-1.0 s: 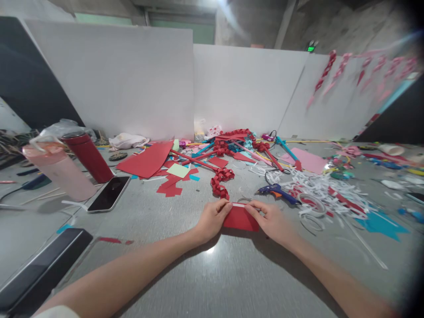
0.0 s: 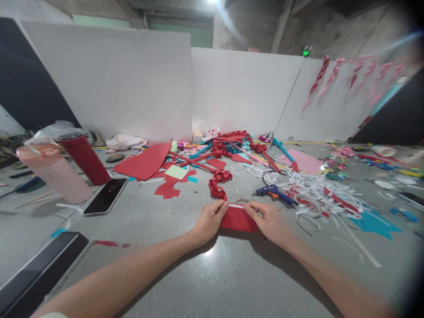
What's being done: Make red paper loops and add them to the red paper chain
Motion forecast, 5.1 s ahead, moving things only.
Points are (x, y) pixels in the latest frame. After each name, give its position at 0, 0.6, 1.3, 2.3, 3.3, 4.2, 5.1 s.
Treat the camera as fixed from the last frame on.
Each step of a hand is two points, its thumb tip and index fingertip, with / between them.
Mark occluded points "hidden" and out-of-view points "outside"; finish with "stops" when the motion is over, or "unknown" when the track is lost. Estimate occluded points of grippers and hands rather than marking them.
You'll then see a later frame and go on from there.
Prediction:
red paper piece: (238, 219) (239, 212) (243, 210) (240, 220) (238, 222) (239, 223) (239, 219)
left hand: (229, 203)/(227, 217) (225, 199)/(227, 206) (229, 203)/(229, 205) (234, 212)/(234, 213) (233, 212)/(236, 215) (233, 216)/(237, 218) (232, 213)/(233, 216)
right hand: (245, 206)/(243, 216) (250, 199)/(249, 209) (253, 196)/(252, 205) (241, 208)/(237, 203) (239, 213)/(233, 210) (239, 216)/(234, 215) (246, 210)/(242, 211)

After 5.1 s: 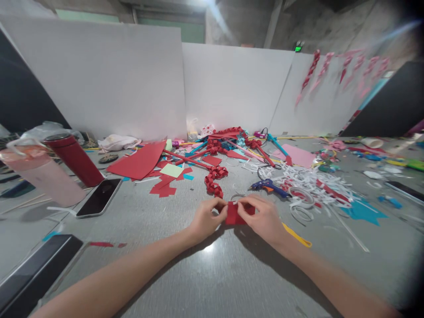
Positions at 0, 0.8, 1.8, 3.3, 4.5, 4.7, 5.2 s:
red paper piece: (235, 214) (231, 201) (234, 209) (232, 203) (236, 207) (233, 208) (231, 209)
left hand: (228, 208)/(230, 211) (217, 194)/(216, 199) (227, 203)/(228, 197) (233, 206)/(229, 205) (231, 207)/(230, 209) (229, 206)/(228, 210) (231, 210)/(232, 214)

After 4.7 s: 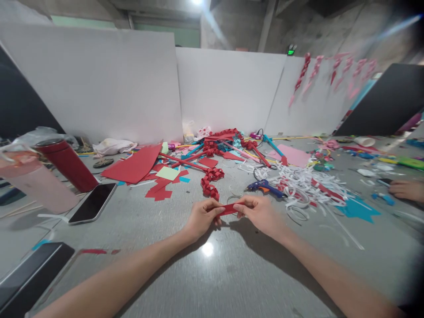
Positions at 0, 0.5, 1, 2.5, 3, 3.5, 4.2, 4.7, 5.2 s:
red paper piece: (229, 209) (227, 211) (229, 219) (229, 217) (223, 217) stops
left hand: (225, 208)/(224, 212) (227, 211)/(228, 216) (225, 221)/(228, 226) (226, 216)/(223, 230) unknown
right hand: (234, 204)/(235, 211) (234, 210)/(238, 221) (232, 221)/(236, 226) (237, 218)/(240, 223) (233, 219)/(237, 225) stops

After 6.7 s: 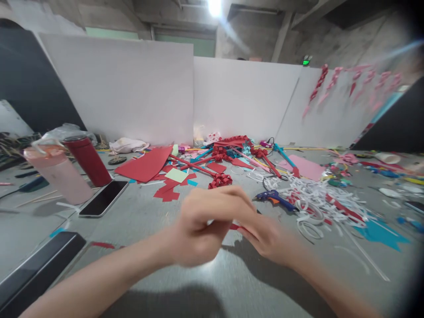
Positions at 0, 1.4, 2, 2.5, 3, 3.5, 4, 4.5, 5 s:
red paper piece: (235, 227) (236, 223) (236, 213) (238, 224) (233, 216) (242, 203) (238, 214) stops
left hand: (237, 214)/(262, 221) (234, 219)/(236, 227) (231, 209)/(229, 219) (236, 226)/(236, 231) (231, 215)/(228, 223) (220, 206)/(222, 205) (230, 208)/(227, 220) (232, 210)/(228, 221) (232, 211)/(229, 221)
right hand: (242, 230)/(242, 236) (243, 223)/(249, 233) (247, 206)/(251, 228) (240, 226)/(244, 233) (243, 221)/(249, 230) (251, 206)/(254, 219) (241, 220)/(237, 213) (239, 226)/(232, 211) (241, 222)/(234, 211)

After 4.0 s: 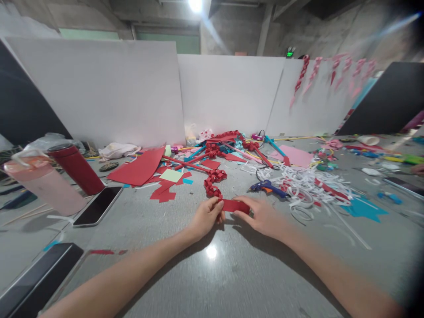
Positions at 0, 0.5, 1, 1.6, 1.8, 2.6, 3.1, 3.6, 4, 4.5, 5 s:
red paper piece: (234, 206) (236, 210) (235, 208) (223, 194) (221, 194) (228, 213) (230, 213) stops
thin white tape roll: (240, 204) hidden hidden (240, 205) (240, 205) (241, 195) (244, 193) (244, 194) (241, 194) (239, 197) (242, 196)
left hand: (225, 201)/(224, 213) (227, 203)/(225, 214) (228, 204)/(226, 214) (211, 195)/(213, 196) (210, 194)/(212, 197) (229, 204)/(231, 207) (231, 206)/(233, 209) (233, 207)/(229, 205) (232, 208)/(227, 202) (234, 215)/(226, 207) (226, 205)/(230, 214)
right hand: (237, 212)/(233, 205) (235, 217)/(228, 204) (237, 213)/(230, 203) (239, 215)/(241, 216) (239, 212)/(242, 215) (240, 212)/(238, 213) (241, 210)/(238, 211) (241, 210)/(238, 212) (239, 211)/(237, 215) (237, 213)/(237, 218) (240, 211)/(241, 216)

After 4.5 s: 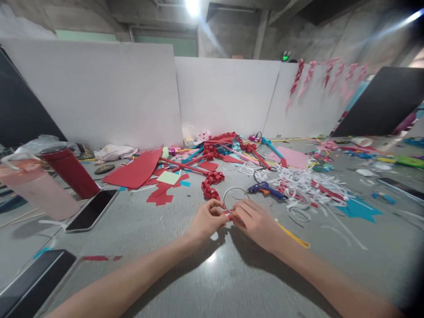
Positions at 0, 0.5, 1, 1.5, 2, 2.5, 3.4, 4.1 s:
left hand: (231, 217)/(224, 210) (224, 207)/(228, 216) (230, 207)/(226, 221) (231, 211)/(229, 218) (229, 218)/(230, 222) (231, 218)/(229, 223) (226, 217)/(226, 222) (228, 212)/(229, 219)

